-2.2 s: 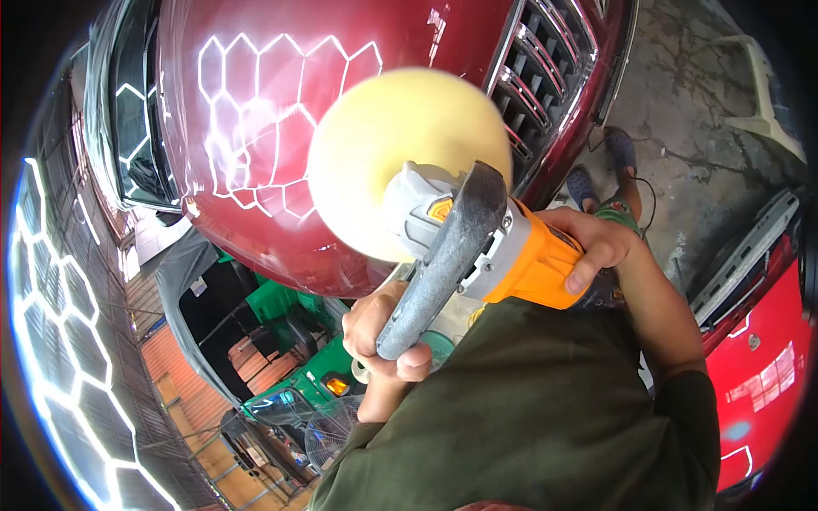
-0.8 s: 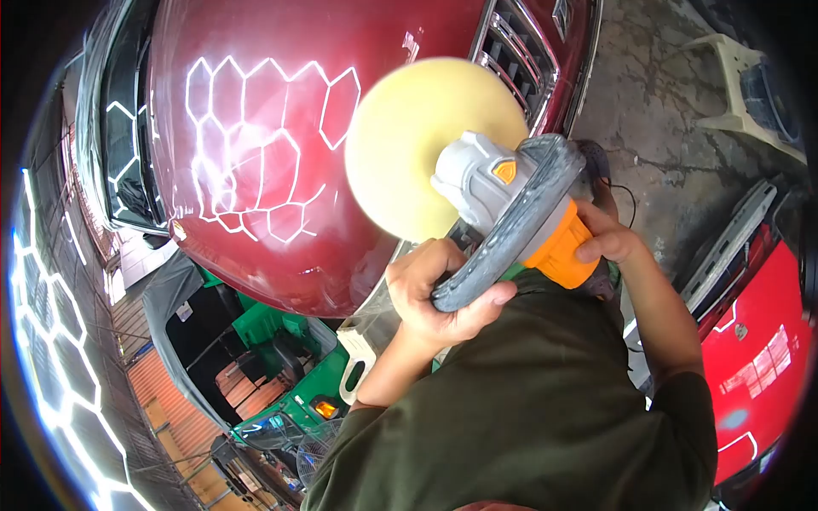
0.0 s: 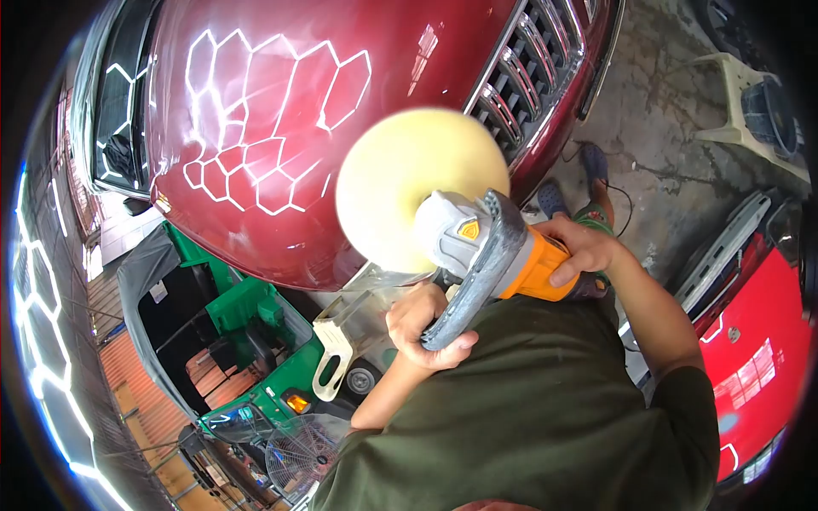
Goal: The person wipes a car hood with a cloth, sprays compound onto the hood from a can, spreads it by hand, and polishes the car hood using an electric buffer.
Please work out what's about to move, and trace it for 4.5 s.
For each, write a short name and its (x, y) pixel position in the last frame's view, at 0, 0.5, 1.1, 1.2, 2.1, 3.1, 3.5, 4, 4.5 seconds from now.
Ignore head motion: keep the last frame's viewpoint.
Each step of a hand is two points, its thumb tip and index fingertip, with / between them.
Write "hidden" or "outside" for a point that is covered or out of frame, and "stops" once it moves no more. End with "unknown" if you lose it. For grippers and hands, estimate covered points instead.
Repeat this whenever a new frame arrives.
orange electric buffer with yellow pad: (470, 240) (486, 198) (446, 188) (473, 106) (375, 125) (263, 98) (297, 78) (406, 7) (242, 71)
left hand: (480, 334)/(442, 318) (487, 314)/(441, 278) (421, 305)/(402, 272) (434, 144)/(384, 170) (276, 230)/(330, 216) (170, 231)/(251, 161) (196, 214)/(276, 163) (344, 190)/(358, 122) (210, 230)/(245, 165)
right hand: (553, 287)/(512, 247) (569, 258)/(540, 213) (564, 247)/(535, 209) (616, 196)/(558, 178) (535, 225)/(496, 147) (370, 147)/(384, 85) (436, 138)/(441, 72) (583, 89)/(554, 38) (333, 78)/(374, 34)

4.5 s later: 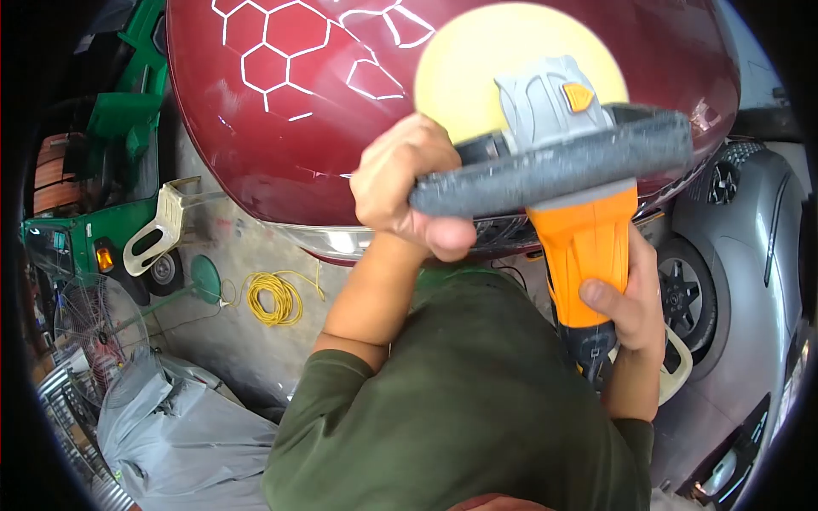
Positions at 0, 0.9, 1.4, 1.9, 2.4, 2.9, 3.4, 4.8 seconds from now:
orange electric buffer with yellow pad: (562, 147) (563, 204) (564, 233) (581, 255) (572, 271) (448, 304) (575, 260) (472, 285)
left hand: (446, 264)/(443, 162) (471, 335)/(467, 229) (483, 362)/(480, 264) (515, 370)/(509, 282) (537, 366)/(499, 305) (399, 410)/(383, 361) (557, 352)/(501, 284) (398, 390)/(382, 325)
right hand: (587, 287)/(581, 212) (575, 319)/(574, 249) (572, 335)/(576, 271) (581, 349)/(587, 290) (575, 358)/(574, 294) (496, 371)/(492, 294) (568, 344)/(562, 281) (492, 362)/(507, 296)

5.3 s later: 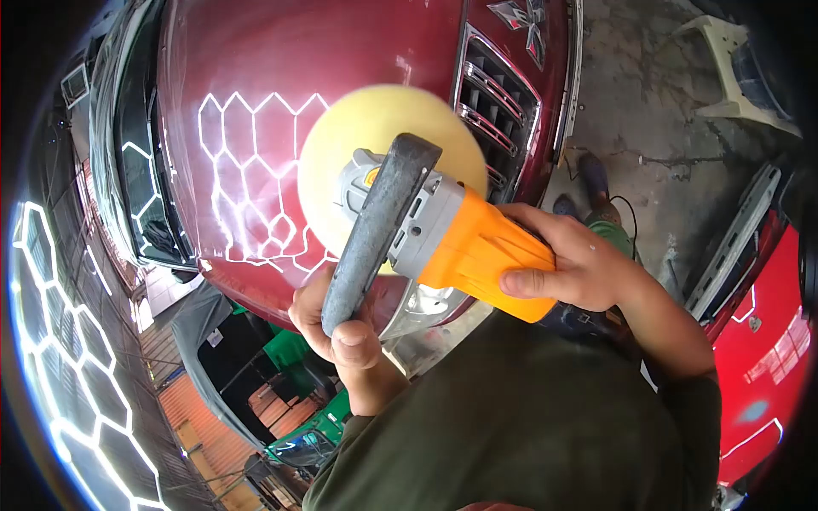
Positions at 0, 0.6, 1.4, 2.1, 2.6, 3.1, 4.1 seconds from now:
orange electric buffer with yellow pad: (419, 220) (413, 296) (469, 239) (472, 269) (458, 313) (446, 328) (498, 213)
left hand: (343, 342)/(360, 302) (385, 397)/(385, 354) (466, 334)/(419, 307) (486, 362)/(440, 342) (474, 393)/(441, 374) (458, 403)/(443, 377) (525, 331)/(475, 300)
right hand: (504, 288)/(492, 216) (481, 349)/(473, 282) (527, 292)/(515, 240) (527, 317)/(511, 268) (511, 350)/(500, 300) (500, 359)/(491, 311) (569, 267)/(546, 212)

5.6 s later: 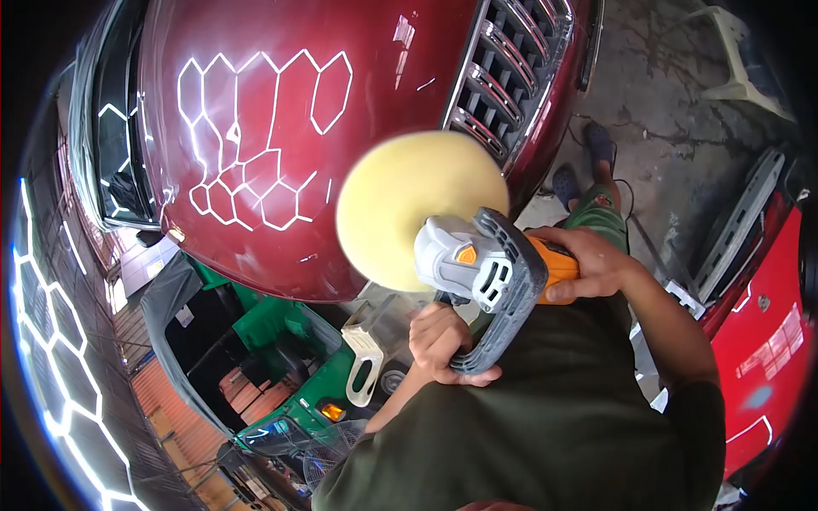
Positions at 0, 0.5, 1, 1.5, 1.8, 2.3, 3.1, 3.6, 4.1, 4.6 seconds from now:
orange electric buffer with yellow pad: (470, 258) (435, 282) (452, 173) outside (441, 67) (406, 207) (383, 277) (366, 296) (318, 211) (301, 226)
left hand: (505, 371)/(461, 347) (472, 385)/(436, 358) (424, 327)/(391, 283) (334, 27)/(321, 113) (323, 178)/(323, 191) (336, 360)/(341, 304) (346, 403)/(350, 359) (334, 417)/(343, 375) (215, 366)/(270, 322) (217, 375)/(268, 338)
right hand: (548, 300)/(527, 238) (516, 315)/(494, 251) (561, 253)/(539, 166) (625, 130)/(544, 50) (595, 200)/(532, 93) (535, 298)/(496, 180) (490, 338)/(453, 236) (468, 344)/(425, 251) (488, 306)/(435, 170) (456, 299)/(396, 172)

